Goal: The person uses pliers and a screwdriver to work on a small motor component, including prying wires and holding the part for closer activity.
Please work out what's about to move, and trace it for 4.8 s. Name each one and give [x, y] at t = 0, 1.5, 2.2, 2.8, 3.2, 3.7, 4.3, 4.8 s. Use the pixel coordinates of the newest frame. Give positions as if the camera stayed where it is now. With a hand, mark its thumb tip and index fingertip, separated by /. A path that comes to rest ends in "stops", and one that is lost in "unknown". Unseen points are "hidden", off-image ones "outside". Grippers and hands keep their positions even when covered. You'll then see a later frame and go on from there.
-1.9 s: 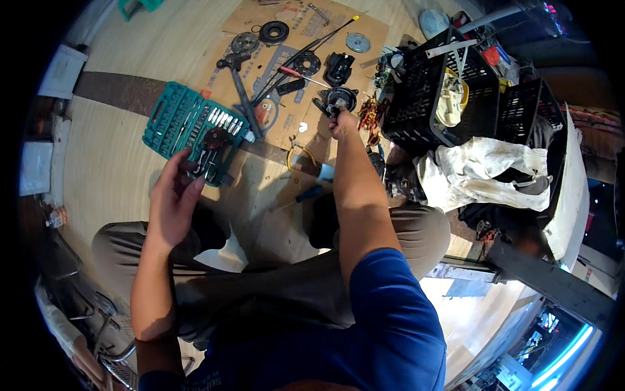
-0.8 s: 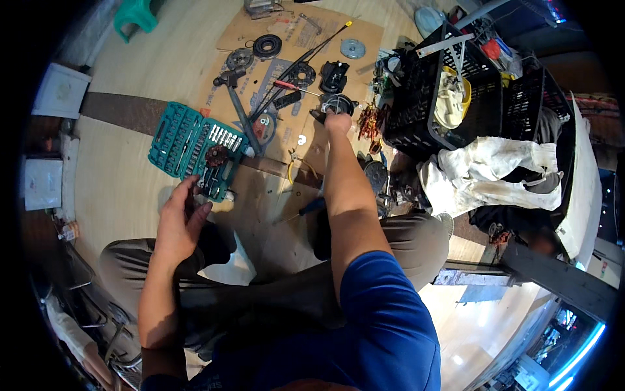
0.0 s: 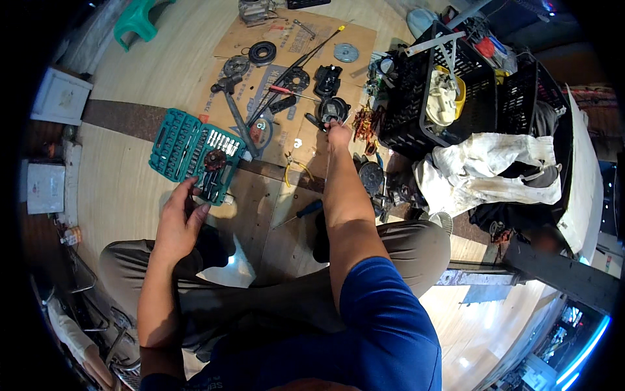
black round motor housing: [333, 110] [336, 115] [337, 118] stops
left hand: [199, 207]/[194, 180] [201, 211]/[194, 184] [201, 213]/[195, 185] [202, 214]/[198, 185] [205, 216]/[198, 188] [207, 217]/[200, 187] [213, 225]/[207, 196] unknown
right hand: [333, 118]/[332, 120] [333, 122]/[336, 134] [339, 125]/[342, 133] [341, 127]/[338, 133] stops

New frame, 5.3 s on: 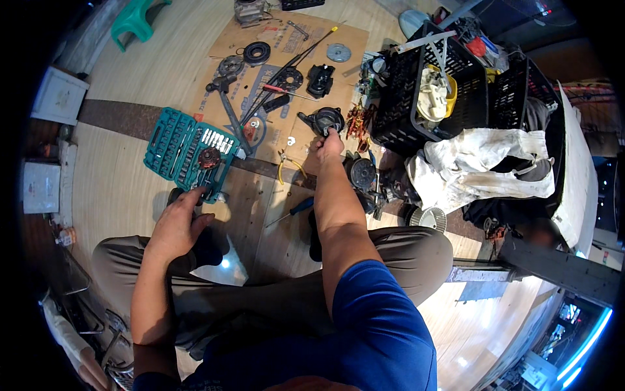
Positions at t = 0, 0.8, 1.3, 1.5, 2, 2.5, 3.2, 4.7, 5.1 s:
black round motor housing: [326, 121] [322, 116] [322, 116] [322, 116] [322, 116] [322, 116] [322, 116] [355, 59] [348, 70]
small dark cylindrical part: hidden hidden hidden hidden hidden [370, 71] [344, 98] hidden hidden
right hand: [330, 126]/[327, 131] [357, 114]/[356, 119] [364, 69]/[365, 70] [369, 65]/[373, 70] [374, 80]/[380, 81] [362, 77]/[365, 73] [342, 104]/[343, 93] [360, 70]/[356, 72] [356, 76]/[355, 77]

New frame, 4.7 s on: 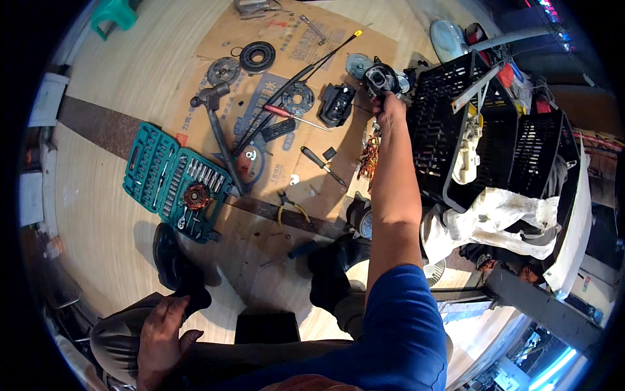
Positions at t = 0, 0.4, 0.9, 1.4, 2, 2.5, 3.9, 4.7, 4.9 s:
black round motor housing: [381, 79] [369, 88] [372, 89] [381, 81] [366, 112] [474, 277] [401, 245] [390, 253] [395, 257]
left hand: [196, 336]/[183, 299] [190, 334]/[182, 296] [191, 337]/[181, 299] [198, 347]/[185, 313] [200, 365]/[191, 347] [177, 321]/[170, 299] [172, 276]/[166, 258] [182, 272]/[178, 256] [179, 268]/[175, 250]
right hand: [384, 92]/[379, 94] [376, 96]/[375, 97] [373, 99]/[370, 99] [380, 93]/[376, 95] [385, 124]/[383, 136] [474, 291]/[468, 295] [400, 255]/[399, 256] [392, 263]/[388, 266] [394, 269]/[389, 271]

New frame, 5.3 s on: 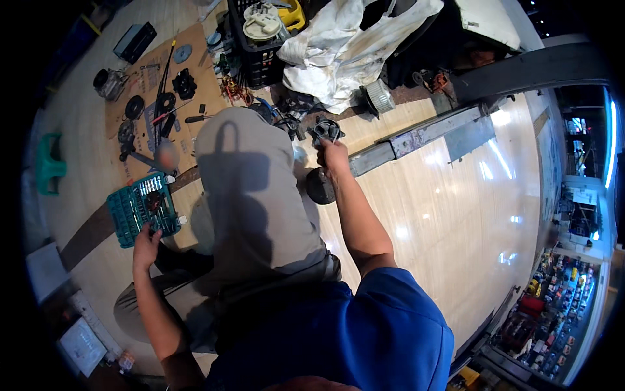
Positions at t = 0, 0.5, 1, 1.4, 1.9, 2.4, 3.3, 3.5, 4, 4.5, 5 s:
left hand: [158, 232]/[152, 221] [158, 222]/[151, 208] [160, 225]/[155, 213] [161, 222]/[156, 212] [161, 226]/[156, 217] stops
right hand: [321, 136]/[319, 141] [101, 182]/[107, 168] [160, 210]/[159, 206] [167, 209]/[163, 204] [162, 216]/[159, 210] stops

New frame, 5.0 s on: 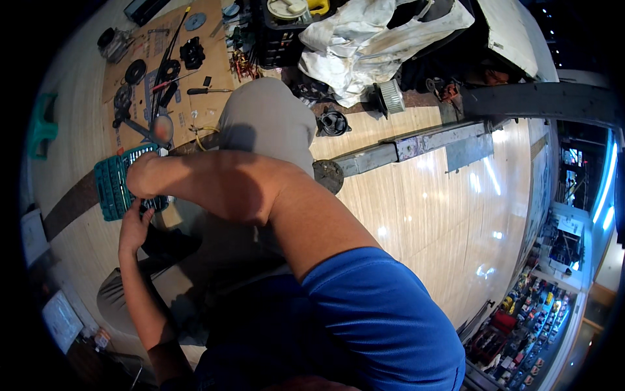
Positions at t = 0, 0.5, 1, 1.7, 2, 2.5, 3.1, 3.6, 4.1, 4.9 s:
left hand: [149, 213]/[142, 199] [144, 206]/[137, 196] [120, 209]/[110, 202] [107, 194]/[99, 191] [110, 189]/[103, 185] [103, 187]/[95, 179] [100, 208]/[92, 201] [102, 204]/[95, 199] [115, 192]/[121, 197] [139, 173]/[144, 175]
right hand: [147, 195]/[144, 189] [143, 170]/[143, 161] [152, 142]/[152, 123] [150, 108]/[153, 91] [181, 47]/[180, 41] [244, 93]/[250, 90] [232, 133]/[235, 131] [204, 124]/[206, 116] [131, 113]/[134, 99] [148, 122]/[148, 111]

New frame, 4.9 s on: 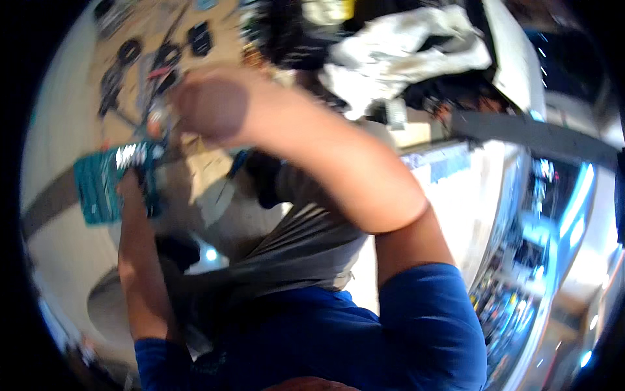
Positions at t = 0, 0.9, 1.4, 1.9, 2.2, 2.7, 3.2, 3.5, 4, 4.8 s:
copper-wound motor rotor: hidden [52, 193] [51, 176] [102, 170] [118, 163] [112, 162] stops
left hand: [131, 164]/[136, 166] [40, 186]/[45, 171] [44, 173]/[51, 155] [66, 209]/[74, 173] [84, 195]/[87, 170] [83, 196]/[86, 169] [85, 198]/[88, 172] [86, 198]/[91, 172] [85, 198]/[91, 172] [91, 198]/[89, 169]
right hand: [188, 135]/[186, 117] [76, 199]/[69, 180] [57, 201]/[60, 183] [113, 170]/[101, 158] [127, 162]/[116, 146] [121, 149]/[115, 148] [120, 154]/[112, 152] [123, 157]/[113, 156] [122, 153]/[114, 156] [122, 161]/[115, 156]

